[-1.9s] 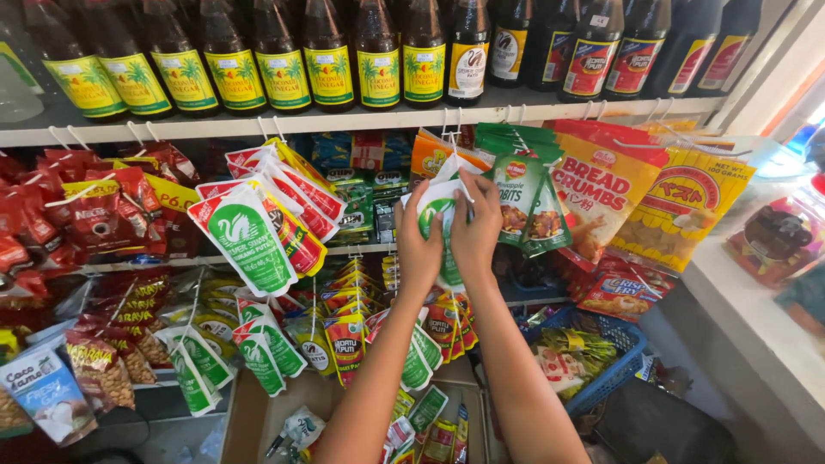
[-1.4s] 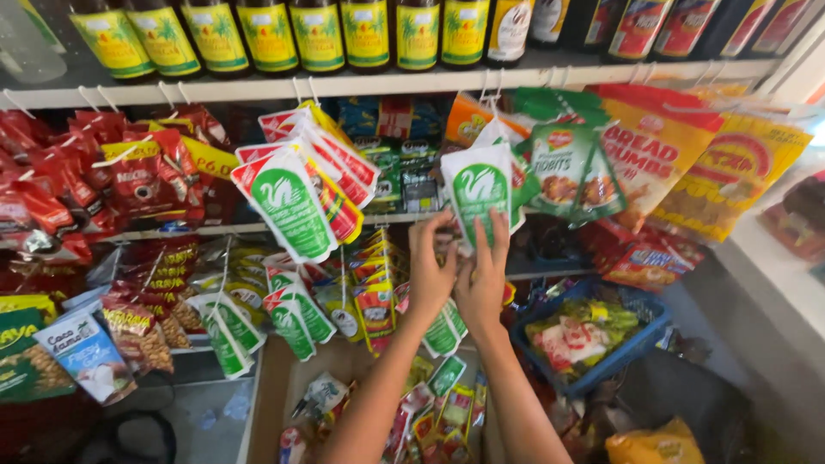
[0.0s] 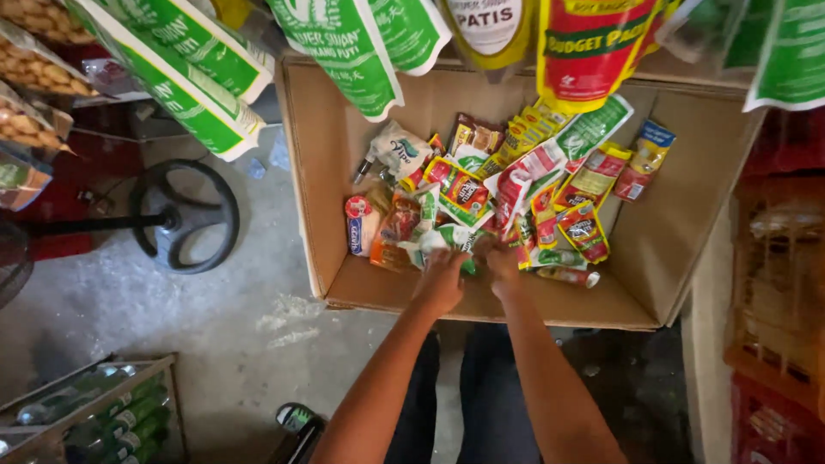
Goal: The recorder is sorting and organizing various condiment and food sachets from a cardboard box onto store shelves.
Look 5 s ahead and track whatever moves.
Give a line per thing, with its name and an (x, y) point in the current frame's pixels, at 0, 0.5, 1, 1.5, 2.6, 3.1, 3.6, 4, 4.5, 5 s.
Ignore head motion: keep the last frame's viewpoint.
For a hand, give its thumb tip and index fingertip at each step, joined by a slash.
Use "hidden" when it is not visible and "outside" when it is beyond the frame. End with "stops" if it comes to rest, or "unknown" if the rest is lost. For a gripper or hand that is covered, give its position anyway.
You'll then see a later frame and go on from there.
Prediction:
green vinegar pouch with red corner: (454, 245) (455, 237) (423, 284) (425, 349) (383, 304) hidden hidden hidden hidden hidden
left hand: (461, 281)/(467, 253) (435, 279)/(435, 255) (432, 267)/(440, 247) (442, 328)/(452, 277) (377, 261)/(334, 169) unknown
right hand: (481, 242)/(476, 238) (457, 243)/(464, 230) (465, 335)/(448, 303) (436, 348)/(436, 303) (477, 281)/(464, 248) unknown

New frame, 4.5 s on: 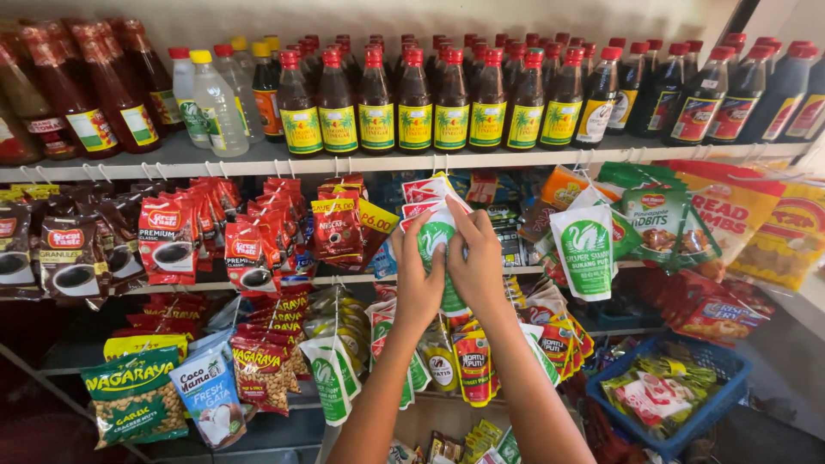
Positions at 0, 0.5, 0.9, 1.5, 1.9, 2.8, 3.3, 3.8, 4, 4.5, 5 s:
green vinegar pouch with red corner: (440, 258) (441, 256) (444, 257) (450, 289) stops
red and white soy sauce pouch: outside outside outside outside outside outside outside outside (441, 456) (439, 317) (440, 275)
left hand: (442, 245)/(426, 213) (440, 254)/(427, 218) (447, 316)/(439, 280) outside outside outside outside outside outside/(428, 430) (456, 340)/(422, 294) (454, 298)/(421, 257)
right hand: (458, 238)/(451, 196) (451, 238)/(447, 204) (468, 286)/(478, 258) outside outside outside outside outside (452, 425)/(463, 401) (455, 280)/(464, 264) (451, 246)/(454, 230)

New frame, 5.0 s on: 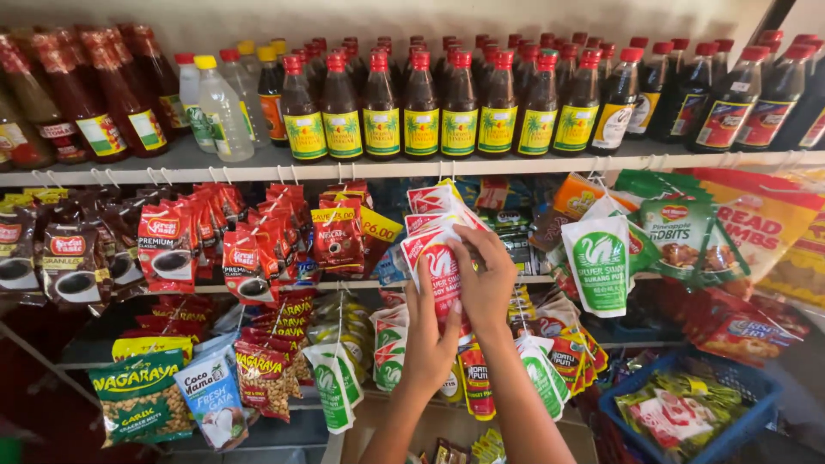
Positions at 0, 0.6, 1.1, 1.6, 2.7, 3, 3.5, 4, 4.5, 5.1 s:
red and white soy sauce pouch: (441, 277) (439, 281) (421, 290) stops
red and yellow Datu Puti pouch: outside outside outside outside outside outside outside outside (477, 413) (478, 401)
left hand: (457, 304)/(421, 257) (457, 304)/(422, 255) (449, 423)/(422, 385) outside outside outside outside outside/(430, 433) (481, 409)/(466, 377) (480, 398)/(465, 368)
right hand: (455, 246)/(458, 228) (454, 248)/(457, 231) (468, 382)/(485, 363) outside outside outside outside (469, 459)/(472, 446) (485, 392)/(488, 375) (484, 383)/(487, 363)

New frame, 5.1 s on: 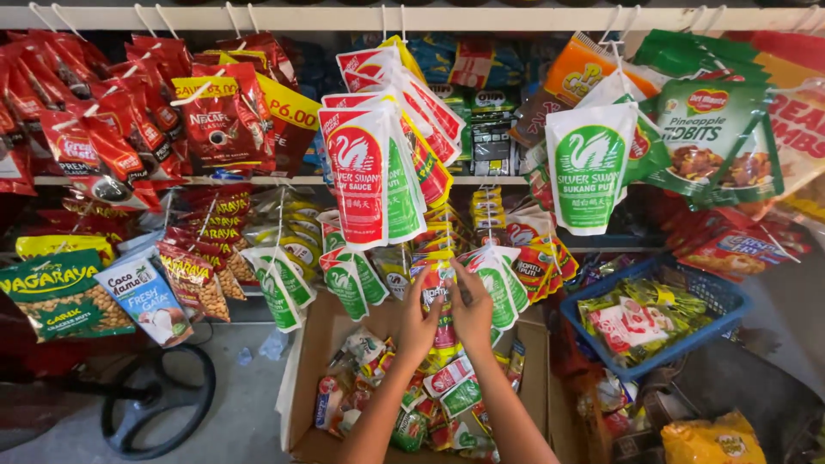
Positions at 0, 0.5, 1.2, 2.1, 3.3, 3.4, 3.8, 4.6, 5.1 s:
red and yellow Datu Puti pouch: hidden hidden (449, 441) (426, 444) (406, 449) (406, 448) (428, 411) (523, 319) (520, 309)
left hand: (441, 297)/(427, 266) (439, 321)/(429, 287) outside/(411, 462) (419, 460)/(418, 449) (400, 445)/(409, 436) (393, 441)/(406, 437) (415, 434)/(390, 396) (530, 362)/(524, 320) (531, 353)/(523, 312)
right hand: (448, 282)/(454, 261) (446, 311)/(458, 278) outside/(458, 462) outside/(424, 448) (426, 445)/(423, 435) (418, 436)/(415, 424) (442, 400)/(441, 394) (544, 310)/(552, 298) (544, 302)/(552, 291)

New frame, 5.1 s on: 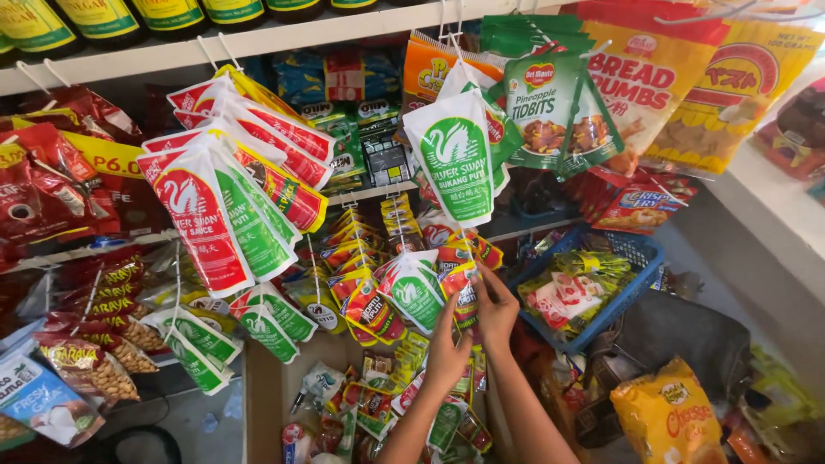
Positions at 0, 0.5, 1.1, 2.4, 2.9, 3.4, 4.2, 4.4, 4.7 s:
red and yellow Datu Puti pouch: (463, 291) (472, 264) (466, 285) stops
red and yellow Datu Puti pouch: hidden hidden hidden (371, 443) outside (330, 430) (451, 210) (465, 180) (465, 173)
left hand: (471, 333)/(454, 292) (471, 336)/(458, 300) (435, 437)/(436, 413) outside/(353, 451) outside/(363, 452) (306, 450)/(304, 429) (431, 277)/(401, 215) (457, 233)/(425, 175) (469, 221)/(436, 166)
right hand: (475, 278)/(481, 264) (470, 272)/(475, 254) (441, 428)/(441, 407) (371, 445)/(366, 429) outside/(356, 459) outside/(315, 455) (443, 269)/(463, 212) (471, 225)/(486, 170) (479, 217)/(490, 163)

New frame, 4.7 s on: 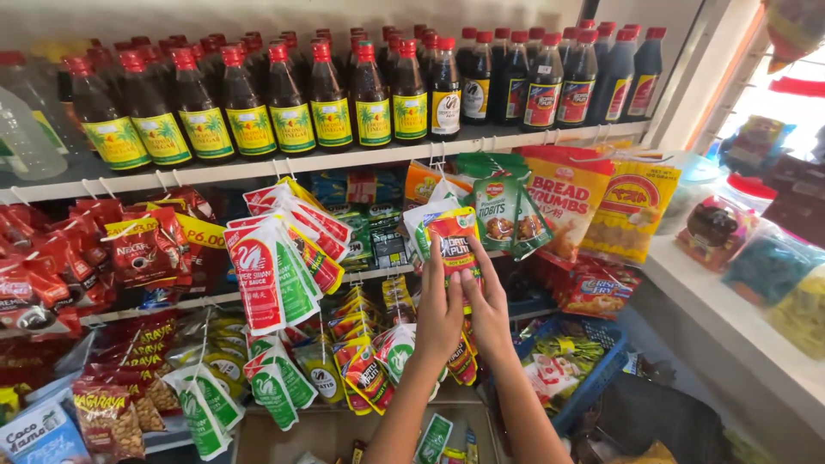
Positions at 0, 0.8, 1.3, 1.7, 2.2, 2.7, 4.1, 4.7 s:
red and white soy sauce pouch: outside outside outside outside outside outside outside (421, 399)
left hand: (456, 274)/(434, 237) (462, 245)/(474, 215) (459, 226)/(465, 209) (456, 274)/(438, 238) outside/(405, 447) outside outside (416, 436)/(391, 391)
right hand: (463, 273)/(471, 239) (472, 276)/(471, 240) (463, 271)/(461, 241) (462, 314)/(484, 279) outside outside outside (426, 428)/(443, 389)

